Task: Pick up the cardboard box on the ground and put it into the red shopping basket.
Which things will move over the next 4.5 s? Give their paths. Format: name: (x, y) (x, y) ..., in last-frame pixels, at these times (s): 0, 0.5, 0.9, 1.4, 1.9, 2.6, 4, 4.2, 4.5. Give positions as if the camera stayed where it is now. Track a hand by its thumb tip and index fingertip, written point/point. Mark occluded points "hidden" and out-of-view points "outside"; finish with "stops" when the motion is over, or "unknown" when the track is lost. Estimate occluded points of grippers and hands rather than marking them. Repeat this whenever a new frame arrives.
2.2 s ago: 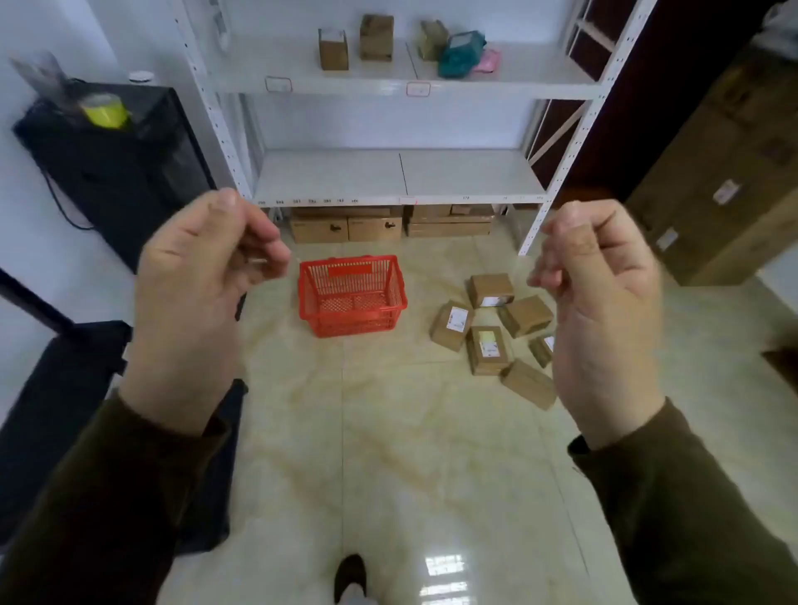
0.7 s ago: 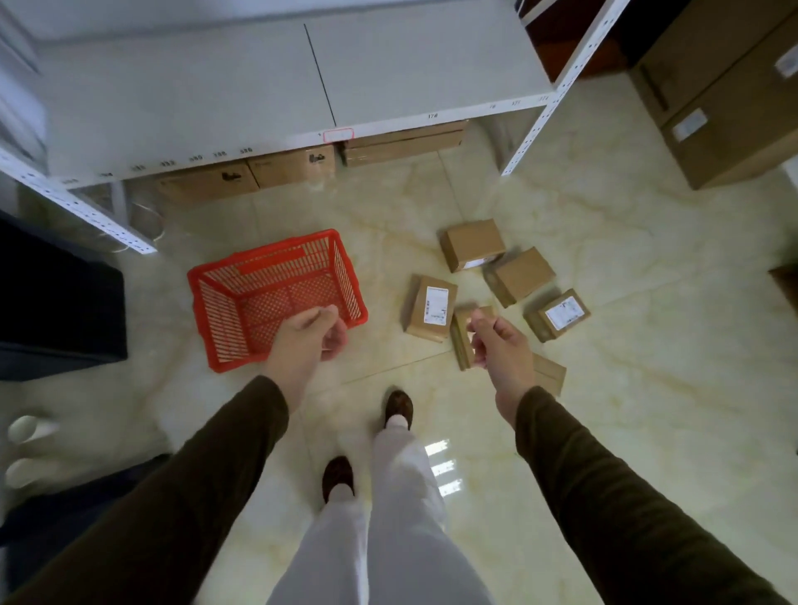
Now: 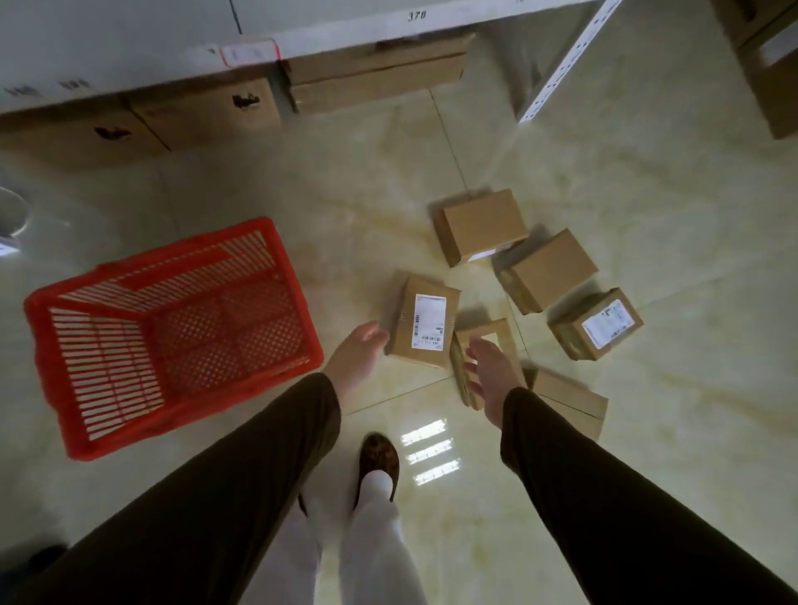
cardboard box with white label: (424, 321) (428, 321) (426, 322) (404, 302) (287, 323) (168, 343) (199, 345) (191, 332) (183, 339)
left hand: (387, 329)/(379, 320) (402, 322)/(393, 313) (409, 324)/(412, 318) (377, 322)/(367, 312) (222, 380)/(210, 348) (66, 382)/(66, 349) (131, 349)/(111, 319) (139, 353)/(115, 317) (138, 368)/(112, 327)
right hand: (466, 343)/(457, 343) (447, 331)/(438, 339) (442, 331)/(433, 335) (429, 319)/(430, 317) (296, 344)/(293, 330) (130, 331)/(168, 281) (186, 353)/(204, 340) (183, 363)/(195, 348) (187, 371)/(189, 352)

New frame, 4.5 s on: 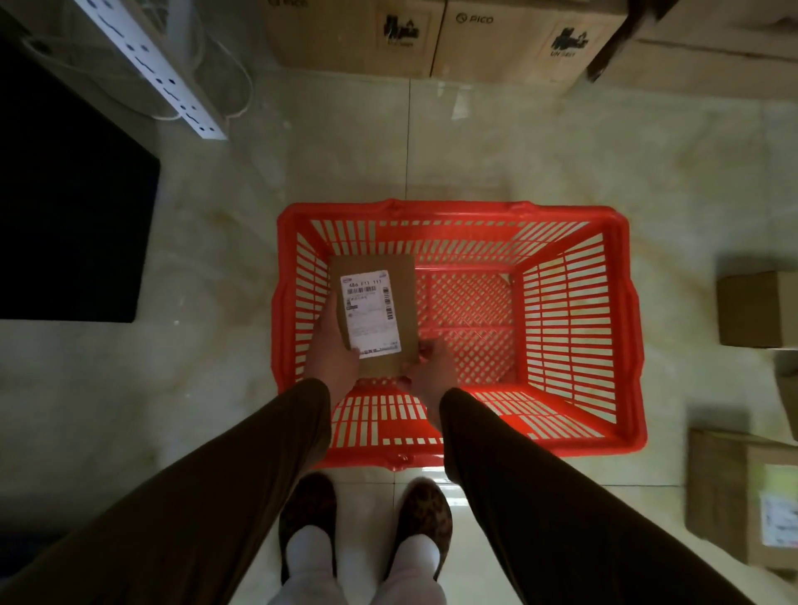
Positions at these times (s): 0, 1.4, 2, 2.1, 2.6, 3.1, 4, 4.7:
cardboard box with white label: (374, 314) (352, 309) stops
cardboard box with yellow-taped label: (752, 501) (752, 501) (752, 501) (752, 501) (752, 501) (765, 500) outside (635, 428)
left hand: (355, 349)/(344, 283) (737, 531)/(672, 452) outside outside outside/(776, 475) (777, 519)/(755, 503) outside (628, 500)/(568, 442)
right hand: (403, 370)/(412, 346) outside outside outside outside outside outside (752, 480)/(734, 410)

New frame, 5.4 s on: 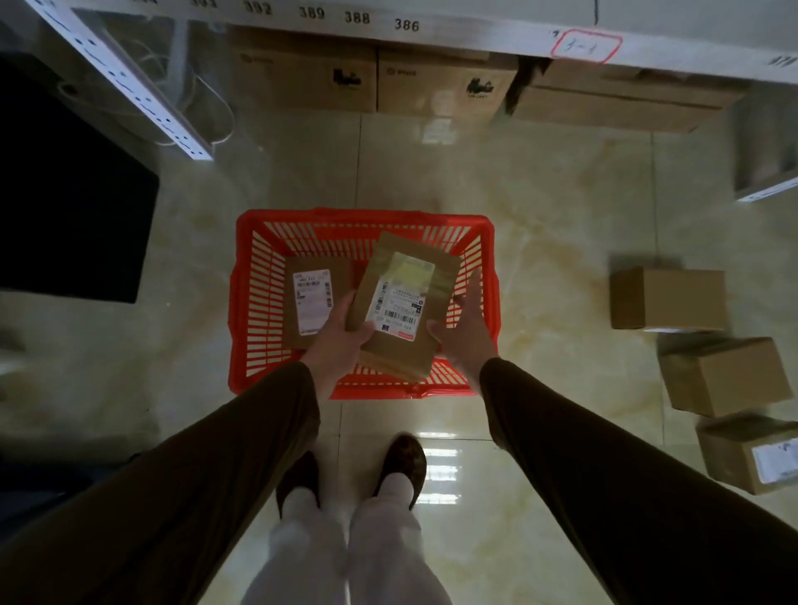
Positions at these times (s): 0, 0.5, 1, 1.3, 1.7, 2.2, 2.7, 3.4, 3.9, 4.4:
cardboard box with yellow-taped label: (401, 306) (401, 303) (408, 307) (405, 304) (395, 306) (384, 305) (378, 295) stops
left hand: (372, 322)/(362, 291) (363, 300)/(350, 285) (376, 292)/(372, 252) (372, 290)/(369, 259) (369, 287)/(362, 257) (360, 284)/(353, 254) (358, 293)/(349, 256) (530, 350)/(510, 306) (697, 458)/(666, 404) outside/(777, 451)
right hand: (431, 326)/(476, 270) (434, 328)/(459, 304) (433, 324)/(435, 330) (421, 327)/(452, 311) (416, 339)/(426, 330) (410, 338)/(413, 333) (413, 333)/(408, 335) (581, 362)/(586, 352) (769, 501)/(751, 483) outside

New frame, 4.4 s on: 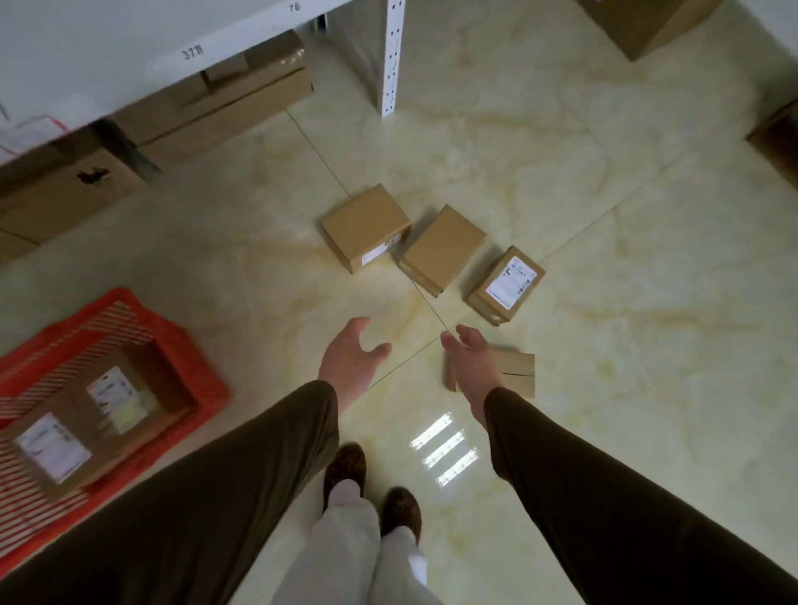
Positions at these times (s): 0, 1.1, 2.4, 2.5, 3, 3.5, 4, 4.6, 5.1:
narrow cardboard box with taped seam: (504, 372) (491, 374) (321, 371) (287, 383) (176, 403) (102, 426) (97, 402) (120, 391) (125, 379)
left hand: (388, 342)/(368, 317) (472, 367)/(446, 356) (257, 410)/(244, 383) (219, 426)/(207, 399) (98, 448)/(86, 434) (10, 458)/outside (24, 408)/(2, 396) (70, 394)/(80, 385) (124, 387)/(95, 382)
right hand: (445, 330)/(455, 325) (528, 357)/(537, 348) (365, 350)/(371, 321) (330, 360)/(336, 330) (211, 375)/(224, 344) (140, 414)/(166, 381) (136, 408)/(155, 385) (141, 421)/(160, 392) (125, 394)/(137, 379)

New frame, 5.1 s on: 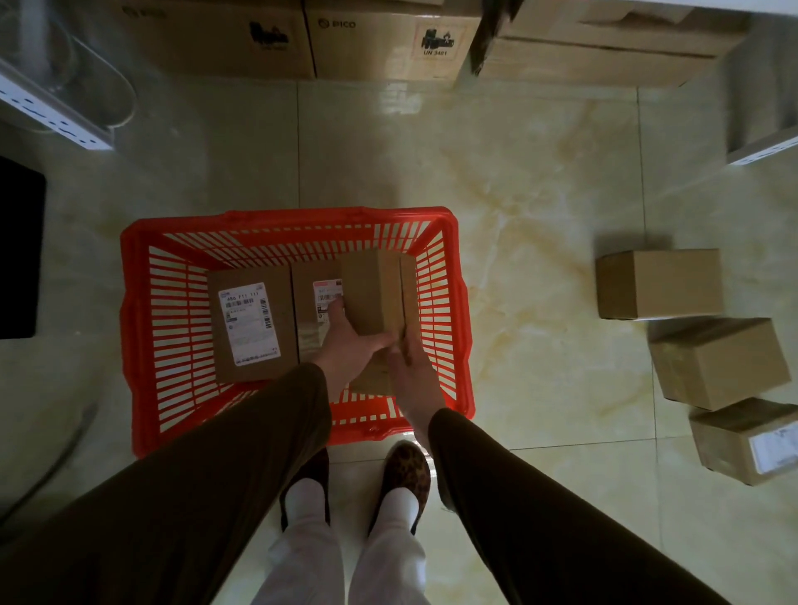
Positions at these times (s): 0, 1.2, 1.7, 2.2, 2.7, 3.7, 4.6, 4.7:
narrow cardboard box with taped seam: (379, 312) (398, 311) (402, 303) stops
plain-topped cardboard box with side label: (661, 283) (661, 283) (661, 283) (661, 283) (661, 283) (661, 283) (676, 280) (690, 278)
left hand: (397, 332)/(347, 294) (394, 351)/(389, 308) (405, 346)/(380, 314) (542, 403)/(511, 367) (735, 468)/(687, 423) (758, 332)/(703, 312) (669, 303)/(638, 287) (680, 302)/(652, 284)
right hand: (393, 341)/(398, 324) (392, 329)/(399, 322) (440, 352)/(440, 329) (628, 428)/(625, 405) outside outside (743, 300)/(732, 286) (764, 295)/(753, 283)

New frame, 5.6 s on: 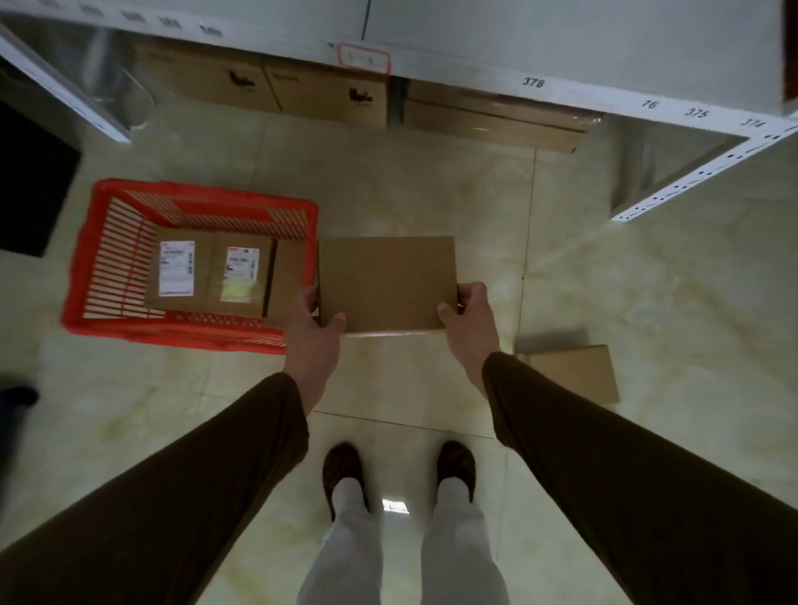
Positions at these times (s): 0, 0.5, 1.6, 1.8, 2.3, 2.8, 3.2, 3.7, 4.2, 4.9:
plain-topped cardboard box with side label: (388, 286) (296, 292) (144, 262) (150, 260) (154, 260) (136, 261) (134, 264) (146, 249) (147, 248) (98, 237)
left hand: (340, 312)/(320, 285) (245, 319)/(225, 295) (100, 280)/(84, 254) (110, 279)/(95, 255) (124, 255)/(115, 230) (119, 244)/(92, 212) (120, 260)/(105, 228) (131, 263)/(119, 227) (130, 264)/(112, 223) (97, 261)/(87, 220)
right hand: (444, 304)/(453, 291) (347, 310)/(360, 290) (176, 273)/(216, 225) (174, 267)/(214, 221) (182, 274)/(207, 270) (166, 270)/(190, 257) (162, 281)/(183, 271) (164, 272)/(185, 268) (171, 281)/(187, 268) (148, 269)/(179, 249)

